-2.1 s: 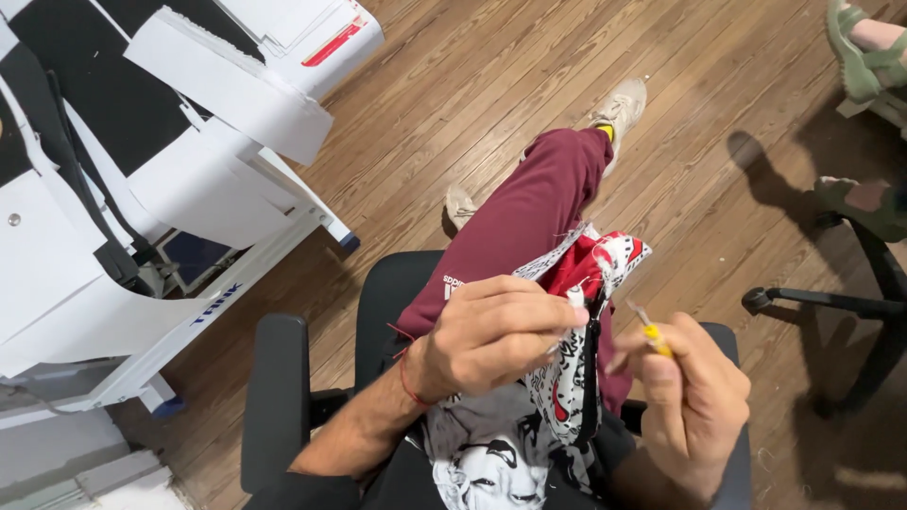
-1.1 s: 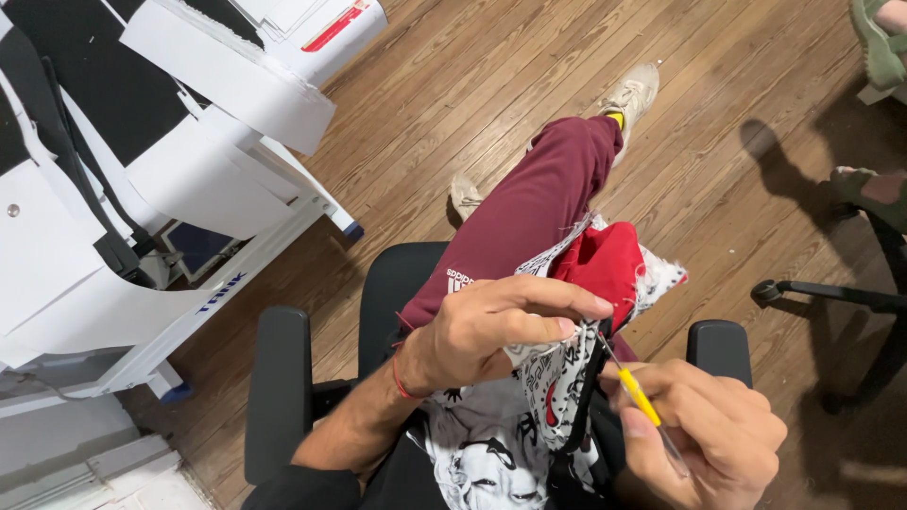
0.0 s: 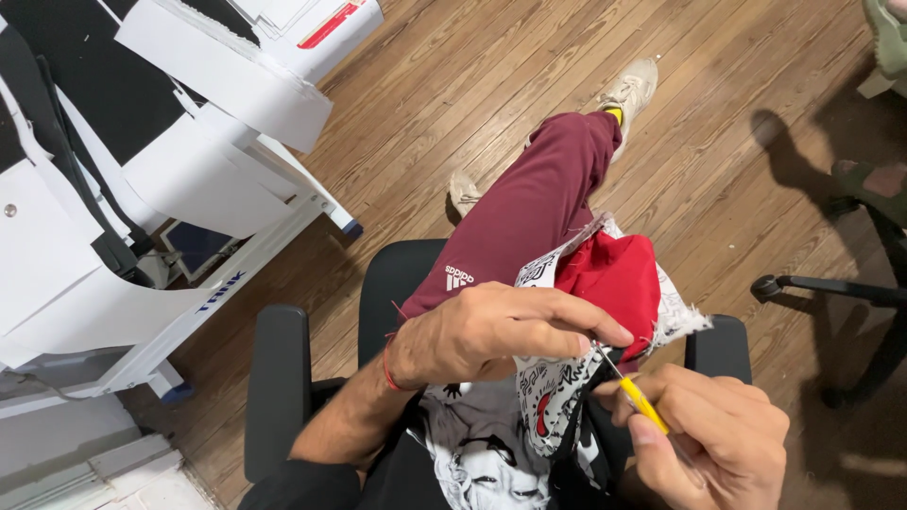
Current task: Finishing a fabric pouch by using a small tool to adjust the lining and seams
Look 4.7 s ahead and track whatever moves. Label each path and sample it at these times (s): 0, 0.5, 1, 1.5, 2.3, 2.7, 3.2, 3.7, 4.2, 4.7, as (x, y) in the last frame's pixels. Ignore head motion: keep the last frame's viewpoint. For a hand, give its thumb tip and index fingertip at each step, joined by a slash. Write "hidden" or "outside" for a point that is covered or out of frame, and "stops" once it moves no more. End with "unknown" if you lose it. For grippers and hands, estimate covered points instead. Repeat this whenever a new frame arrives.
yellow-handled seam ripper: (642, 404) (629, 378) (711, 335) (776, 306) (745, 265) (748, 279) (783, 312) (787, 267) (665, 341) (625, 360)
patterned pouch with red lining: (584, 333) (576, 326) (569, 350) (583, 339) (566, 327) (554, 332) (550, 328) (563, 332) (567, 315) (581, 298)
left hand: (559, 339)/(596, 348) (547, 329)/(566, 336) (565, 360)/(585, 350) (577, 353)/(586, 357) (542, 316)/(536, 305) (569, 297)/(566, 247) (589, 292)/(580, 293) (573, 310)/(572, 309) (568, 287)/(565, 287) (566, 296)/(553, 296)
right hand: (632, 408)/(634, 435) (625, 390)/(612, 393) (628, 360)/(666, 356) (642, 308)/(709, 325) (614, 301)/(704, 287) (604, 309)/(687, 288) (615, 318)/(715, 306) (618, 300)/(719, 284) (682, 377)/(659, 379) (624, 355)/(624, 376)

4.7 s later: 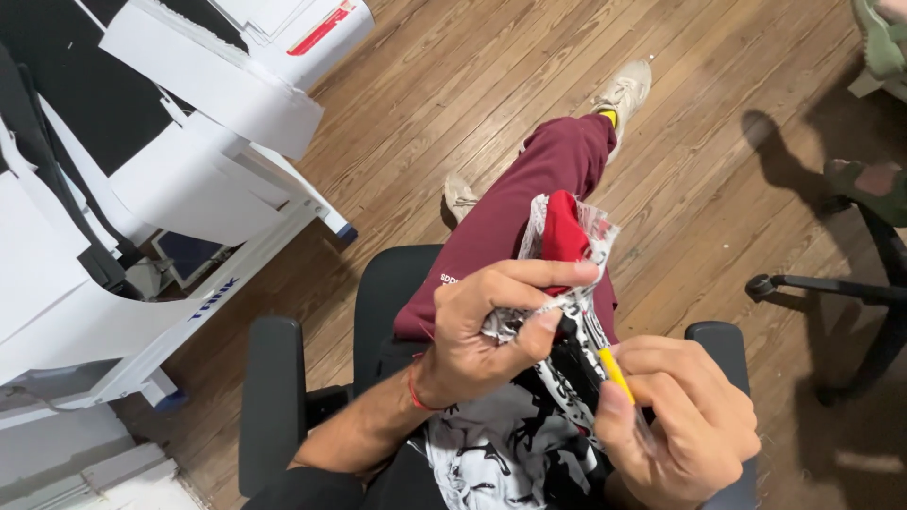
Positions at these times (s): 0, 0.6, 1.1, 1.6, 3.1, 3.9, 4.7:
yellow-handled seam ripper: (615, 374) (621, 377) (615, 361) (596, 333) (613, 368) (610, 352) (709, 256)
left hand: (555, 313)/(542, 312) (562, 324)/(555, 324) (567, 326)/(560, 323) (553, 306)/(541, 308) (547, 321)/(538, 324) (556, 333)/(543, 335) (569, 332)/(569, 331)
right hand: (614, 370)/(614, 389) (626, 374)/(626, 402) (618, 364)/(612, 387) (596, 346)/(587, 354) (621, 370)/(602, 391) (616, 359)/(604, 377) (649, 290)/(662, 275)

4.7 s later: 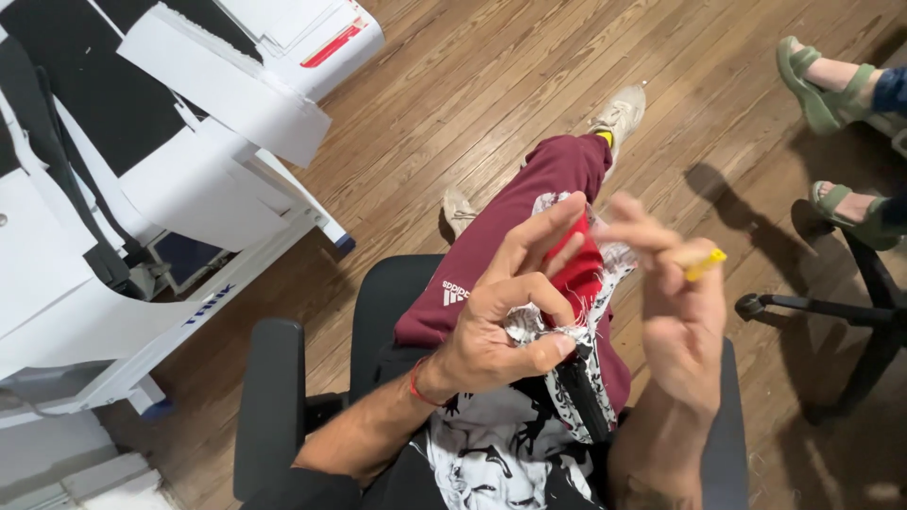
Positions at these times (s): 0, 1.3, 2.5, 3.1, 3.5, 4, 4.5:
yellow-handled seam ripper: (704, 264) (785, 257) (766, 251) (755, 287) (758, 270) (659, 348) (616, 358)
patterned pouch with red lining: (575, 315) (575, 298) (578, 306) (574, 311) (578, 308) (586, 304) (584, 291)
left hand: (572, 334)/(572, 333) (549, 305)/(548, 259) (599, 310)/(606, 240) (596, 317)/(587, 305) (588, 296)/(581, 290) (582, 291)/(577, 285) (575, 298)/(561, 293)
right hand: (647, 296)/(660, 281) (668, 279)/(726, 277) (659, 280)/(711, 277) (623, 333)/(702, 309) (629, 307)/(707, 294) (662, 358)/(650, 388) (628, 361)/(644, 421)

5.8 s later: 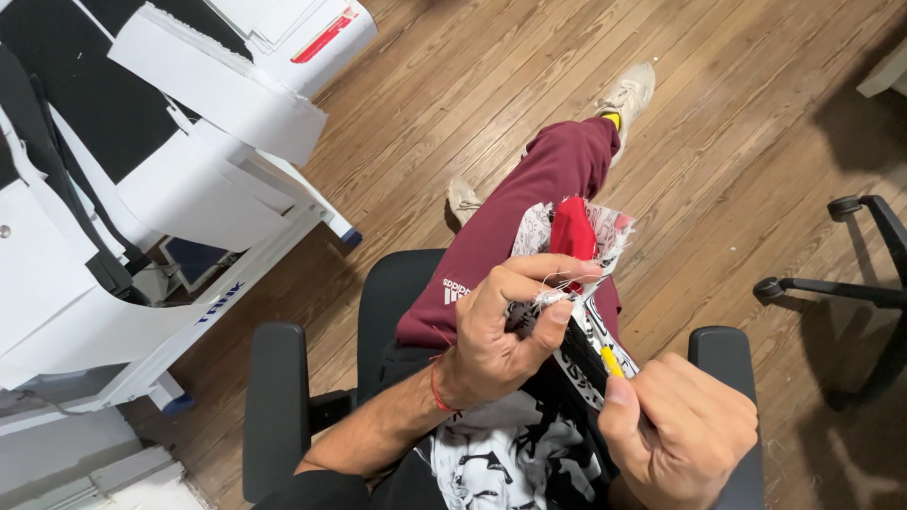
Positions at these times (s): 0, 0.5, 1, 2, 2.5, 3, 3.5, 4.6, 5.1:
yellow-handled seam ripper: (612, 364) (604, 335) (594, 320) (670, 343) (758, 281) (789, 296) (773, 283) outside (826, 445)
patterned pouch with red lining: (581, 297) (574, 295) (570, 297) (578, 316) (575, 322) (572, 315) (577, 323) (585, 350) (573, 358)
left hand: (563, 310)/(549, 305) (563, 303)/(545, 309) (554, 294)/(539, 299) (554, 297)/(543, 303) (568, 319)/(568, 306) (575, 327)/(588, 292) (556, 382)/(580, 265) (622, 489)/(565, 421) (611, 439)/(588, 439)
right hand: (626, 372)/(642, 429) (613, 353)/(629, 402) (600, 336)/(612, 379) (677, 358)/(642, 363) (644, 294)/(694, 302) (661, 310)/(718, 310) (639, 357)/(715, 320) (675, 501)/(672, 493) (697, 440)/(728, 460)

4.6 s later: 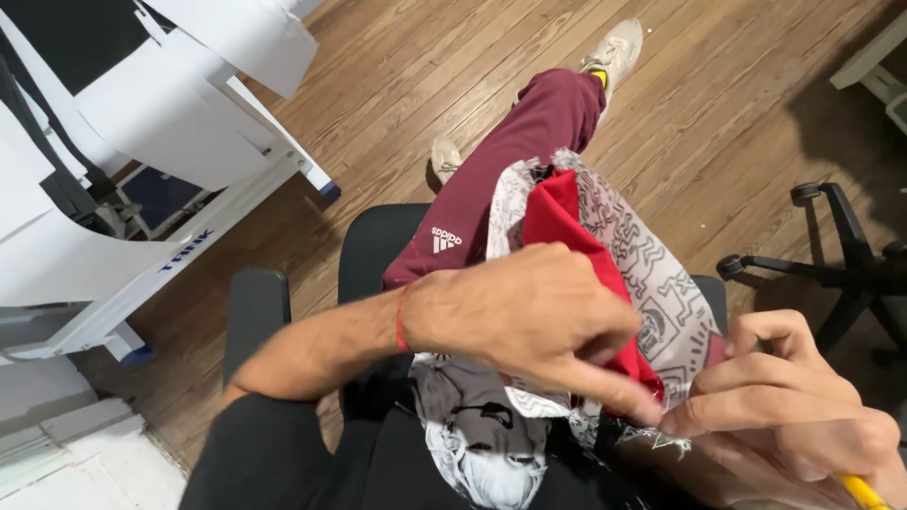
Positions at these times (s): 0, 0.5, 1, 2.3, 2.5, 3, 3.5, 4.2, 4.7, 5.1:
yellow-handled seam ripper: (860, 490) (815, 386) (749, 411) (722, 376) (717, 373) (822, 338) (818, 332) (707, 349) (767, 351) (761, 337)
patterned pouch with red lining: (602, 290) (582, 302) (576, 310) (578, 316) (577, 315) (592, 315) (586, 315) (574, 317) (580, 325) (573, 324)
left hand: (643, 415)/(580, 357) (630, 372)/(601, 375) (604, 394)/(620, 386) (590, 383)/(596, 377) (591, 378)/(597, 374) (600, 383)/(610, 367) (603, 378)/(628, 360) (605, 379)/(610, 373) (602, 383)/(620, 374) (587, 367)/(620, 378)
right hand: (680, 433)/(676, 426) (693, 383)/(719, 402) (678, 432)/(708, 406) (684, 408)/(667, 381) (678, 403)/(686, 379) (718, 370)/(777, 365) (704, 373)/(763, 362) (674, 404)/(670, 373) (676, 469)/(725, 385) (690, 392)/(724, 384)

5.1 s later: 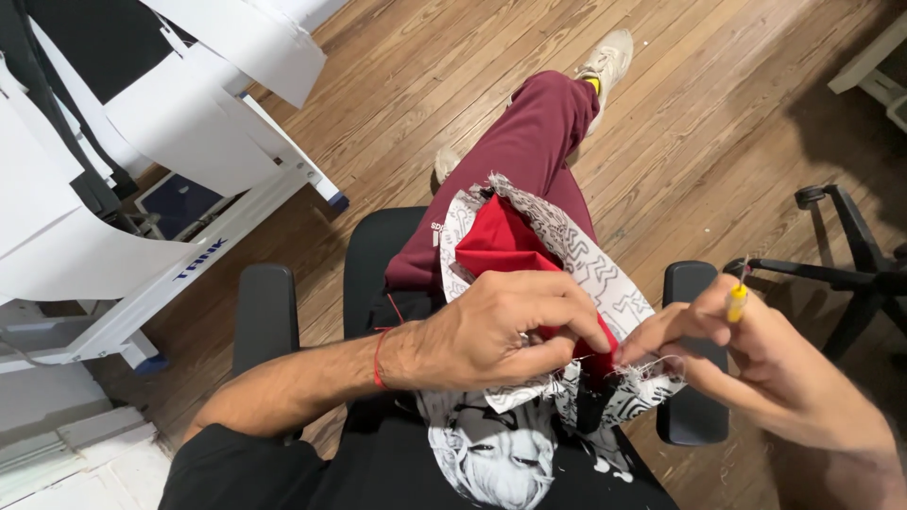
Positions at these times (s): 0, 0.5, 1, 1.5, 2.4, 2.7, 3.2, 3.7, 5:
yellow-handled seam ripper: (737, 302) (746, 307) (742, 341) (719, 325) (792, 317) (752, 335) (760, 317) (746, 306) hidden
patterned pouch with red lining: (560, 297) (561, 301) (563, 309) (552, 307) (602, 286) (593, 291) (580, 292) (574, 290) (572, 294)
left hand: (573, 335)/(603, 343) (590, 355)/(608, 347) (585, 417)/(602, 372) (589, 367)/(606, 360) (592, 319)/(610, 307) (577, 335)/(597, 327) (575, 375)/(578, 341) (573, 358)/(565, 340) (551, 364)/(538, 354)
right hand: (674, 359)/(704, 348) (653, 376)/(722, 347) (667, 388)/(687, 369) (646, 419)/(678, 360) (667, 374)/(749, 341) (647, 381)/(711, 355) (659, 371)/(721, 353) (646, 366)/(718, 343) (628, 421)/(626, 401)

